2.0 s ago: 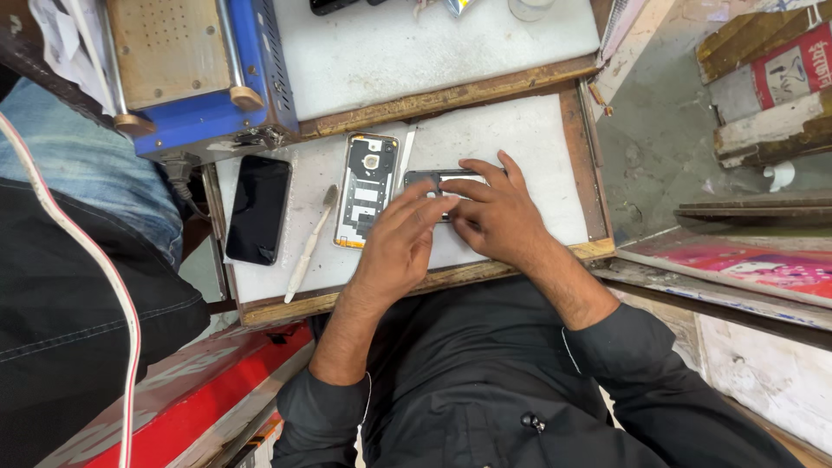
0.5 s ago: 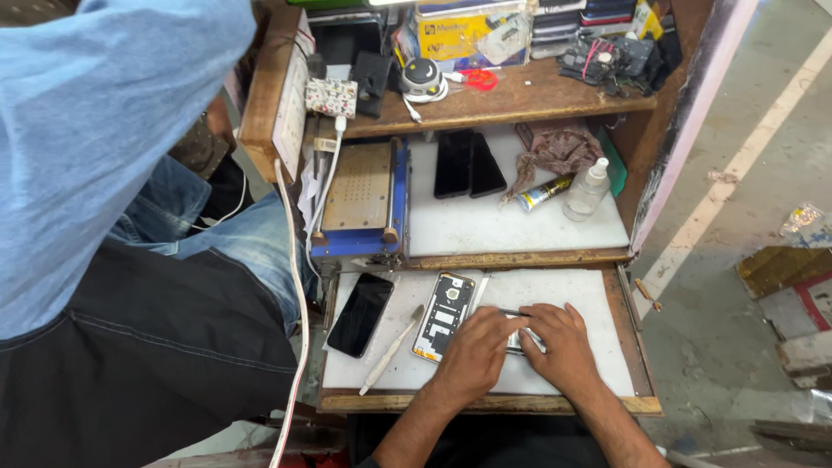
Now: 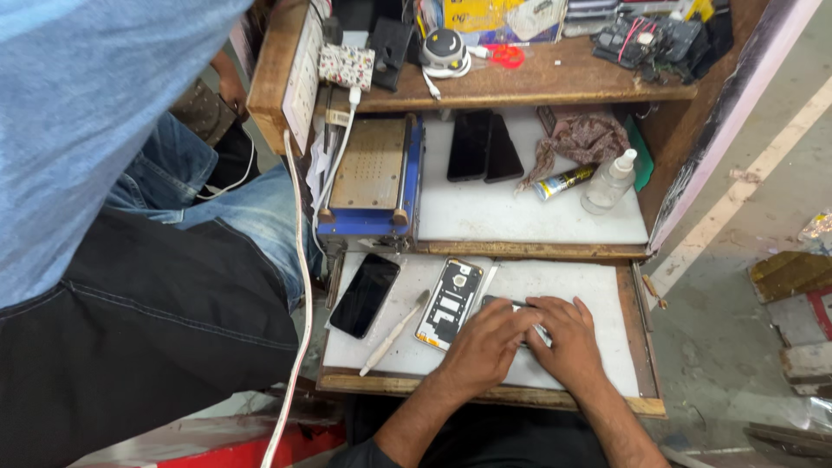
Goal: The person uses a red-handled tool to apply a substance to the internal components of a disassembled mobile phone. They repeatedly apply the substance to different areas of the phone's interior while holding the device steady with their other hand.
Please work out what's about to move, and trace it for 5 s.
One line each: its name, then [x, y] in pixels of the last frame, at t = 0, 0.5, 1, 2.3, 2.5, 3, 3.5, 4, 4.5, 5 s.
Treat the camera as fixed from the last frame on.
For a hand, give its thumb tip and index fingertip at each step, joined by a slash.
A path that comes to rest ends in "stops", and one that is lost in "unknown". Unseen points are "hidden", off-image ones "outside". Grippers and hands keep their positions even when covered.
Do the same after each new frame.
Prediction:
red-handled screwdriver: hidden hidden [517, 315] [514, 326] [518, 329] [382, 337] [409, 335] [406, 354] [359, 331] [421, 312]
opened black phone with white battery: [517, 320] [513, 319] [519, 320] [521, 323] [524, 323] [526, 330] [531, 331] [522, 339] stops
white toothbrush: [394, 333] [394, 333] [394, 333] [394, 333] [394, 333] [399, 326] [402, 306] [410, 304] stops
left hand: [517, 338]/[535, 318] [514, 337]/[534, 316] [512, 336]/[535, 319] [512, 330]/[516, 310] [510, 334]/[521, 313] [392, 347]/[377, 326] [415, 336]/[403, 315] [413, 352]/[400, 328] [367, 326]/[360, 323] [433, 317]/[401, 281]
right hand: [529, 330]/[526, 309] [529, 326]/[524, 311] [528, 328]/[523, 306] [522, 330]/[521, 313] [523, 330]/[522, 315] [524, 335]/[524, 313] [522, 360]/[527, 324] [522, 370]/[517, 332] [526, 369]/[524, 331] [536, 339]/[530, 323]

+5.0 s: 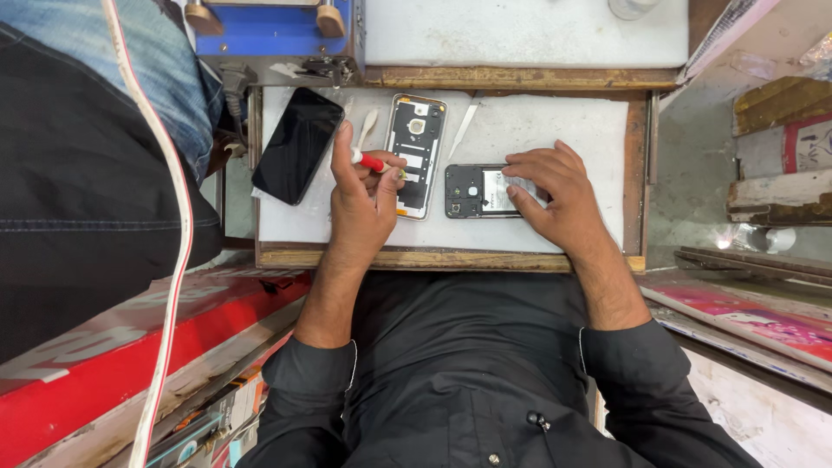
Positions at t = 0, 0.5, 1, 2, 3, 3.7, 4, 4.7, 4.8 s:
red-handled screwdriver: [378, 165] [401, 147] [364, 180] [367, 193] [394, 210] [407, 219] [414, 220] [426, 222] [428, 221]
left hand: [394, 170]/[350, 126] [414, 153]/[387, 109] [383, 182]/[319, 144] [383, 198]/[367, 182] [410, 217]/[384, 187] [420, 225]/[385, 181] [427, 229]/[383, 187] [441, 230]/[406, 193] [441, 230]/[406, 194]
right hand: [511, 191]/[506, 173] [508, 188]/[504, 176] [509, 186]/[505, 174] [541, 169]/[536, 156] [500, 199]/[497, 186] [451, 237]/[453, 226] [453, 238]/[460, 228] stops

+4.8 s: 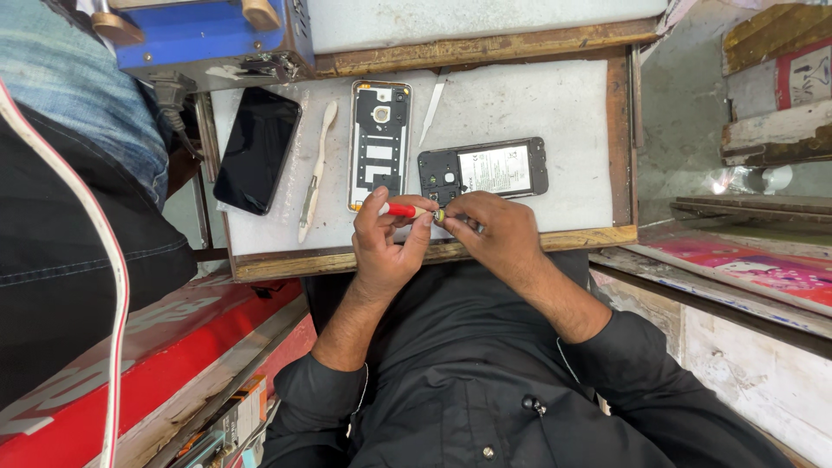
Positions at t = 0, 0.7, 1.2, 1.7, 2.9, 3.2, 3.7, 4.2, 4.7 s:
red-handled screwdriver: [410, 211] [397, 210] [396, 209] [411, 206] hidden hidden [356, 191] [358, 199] [390, 208]
left hand: [425, 218]/[383, 186] [415, 212]/[367, 189] [413, 205]/[379, 195] [425, 206]/[405, 195] [433, 202]/[433, 173] [434, 203]/[454, 176] [369, 192]/[329, 165] [373, 200]/[323, 169] [405, 213]/[362, 179]
right hand: [444, 222]/[451, 212] [437, 230]/[447, 197] [480, 197]/[475, 189] [468, 203]/[461, 193] [459, 205]/[454, 195] [458, 205]/[453, 194] [456, 206]/[449, 198] [444, 217]/[443, 198] [436, 221]/[439, 211]

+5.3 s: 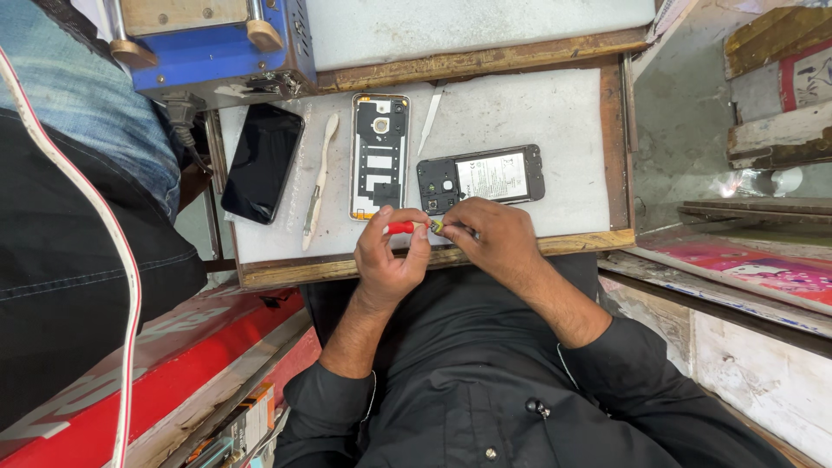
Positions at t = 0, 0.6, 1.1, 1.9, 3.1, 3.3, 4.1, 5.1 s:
red-handled screwdriver: [407, 227] [384, 180] [401, 177] [410, 157] [418, 163] [419, 164] hidden hidden
left hand: [422, 227]/[387, 205] [400, 179]/[366, 156] [413, 181]/[396, 151] [420, 163]/[416, 126] [421, 161]/[425, 134] [426, 171]/[426, 140] [437, 160]/[437, 132] [430, 152]/[429, 123]
right hand: [444, 233]/[448, 225] [454, 215]/[457, 193] [453, 217]/[454, 200] [453, 213]/[451, 201] [452, 208]/[449, 195] [454, 210]/[452, 198] [456, 191]/[455, 180] [449, 190]/[449, 179]

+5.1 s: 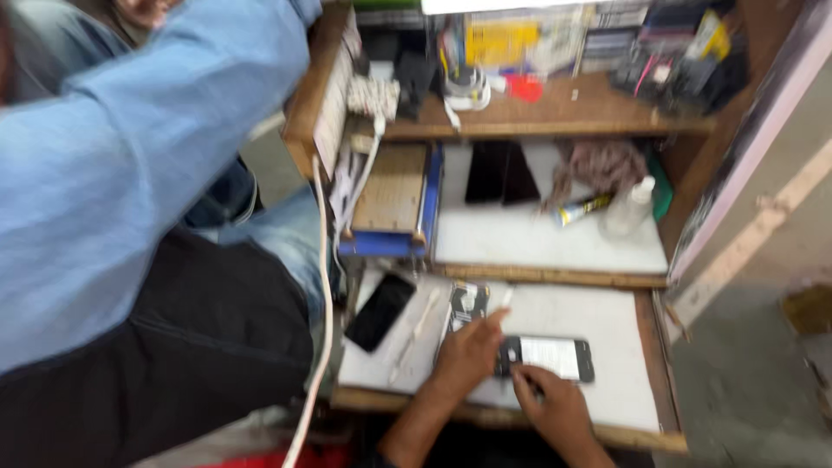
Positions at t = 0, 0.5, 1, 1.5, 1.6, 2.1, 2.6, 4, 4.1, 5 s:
red-handled screwdriver: hidden [425, 339] [427, 347] [418, 345] [418, 345] [416, 339] [421, 345] [464, 364] [468, 370] [469, 331]
left hand: [496, 336]/[499, 313] [437, 342]/[409, 311] [438, 350]/[412, 321] [431, 352]/[392, 317] [433, 351]/[405, 318] [428, 341]/[426, 331] [433, 353]/[404, 317] [478, 377]/[445, 332] [482, 382]/[450, 339] [478, 337]/[458, 308]
right hand: [510, 373]/[510, 363] [518, 391]/[517, 381] [518, 392]/[517, 384] [518, 392]/[516, 386] [518, 393]/[517, 385] [523, 393]/[520, 386] [520, 393]/[519, 387] [503, 400]/[507, 390] [505, 402]/[507, 391] [505, 390]/[503, 377]

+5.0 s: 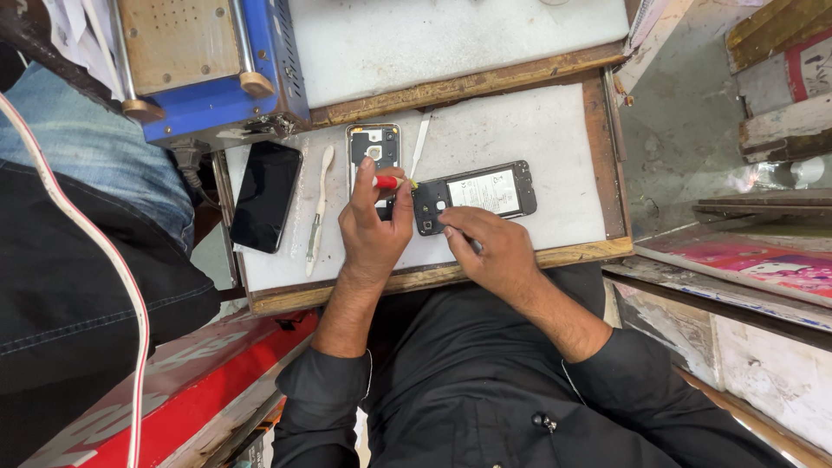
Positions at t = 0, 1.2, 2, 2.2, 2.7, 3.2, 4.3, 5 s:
red-handled screwdriver: [390, 182] [411, 165] [420, 170] [412, 169] [411, 167] hidden hidden [390, 165]
opened black phone with white battery: [473, 196] [478, 195] [480, 195] [479, 194] [478, 193] [480, 191] [482, 179] [483, 189]
left hand: [405, 184]/[367, 160] [416, 171]/[417, 140] [416, 175]/[429, 141] [418, 171]/[423, 139] [421, 172]/[423, 140] [425, 167]/[435, 138] [437, 162]/[453, 133] [402, 164]/[377, 135]
right hand: [447, 230]/[442, 218] [468, 222]/[459, 211] [460, 222]/[453, 210] [459, 223]/[453, 210] [459, 222]/[452, 210] [460, 219]/[455, 207] [460, 205]/[457, 193] [468, 215]/[462, 203]

